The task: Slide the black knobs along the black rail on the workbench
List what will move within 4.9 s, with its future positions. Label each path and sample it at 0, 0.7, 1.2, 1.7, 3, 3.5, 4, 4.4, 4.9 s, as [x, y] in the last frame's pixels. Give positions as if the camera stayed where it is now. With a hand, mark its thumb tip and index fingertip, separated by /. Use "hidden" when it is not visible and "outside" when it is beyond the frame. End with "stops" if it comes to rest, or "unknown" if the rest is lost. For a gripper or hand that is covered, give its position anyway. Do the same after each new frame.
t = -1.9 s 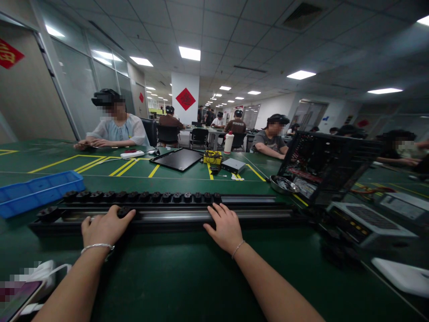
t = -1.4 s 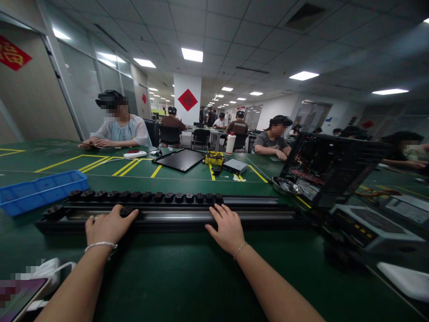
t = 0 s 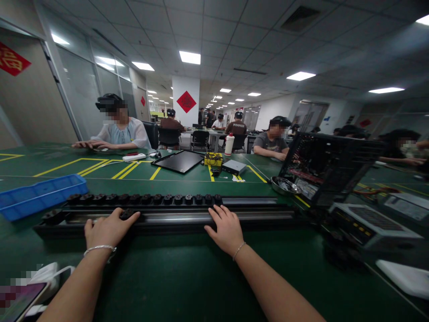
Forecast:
round black knob: [127, 214] [127, 214] [127, 214] [127, 214] [131, 213] [131, 213] [131, 214] [132, 213] [137, 213]
left hand: [139, 212]/[123, 216] [140, 213]/[124, 217] [139, 212]/[125, 215] [140, 213]/[126, 217] [141, 213]/[128, 215] [142, 213]/[128, 215] [142, 213]/[129, 215] [142, 213]/[128, 215] [147, 213]/[135, 215]

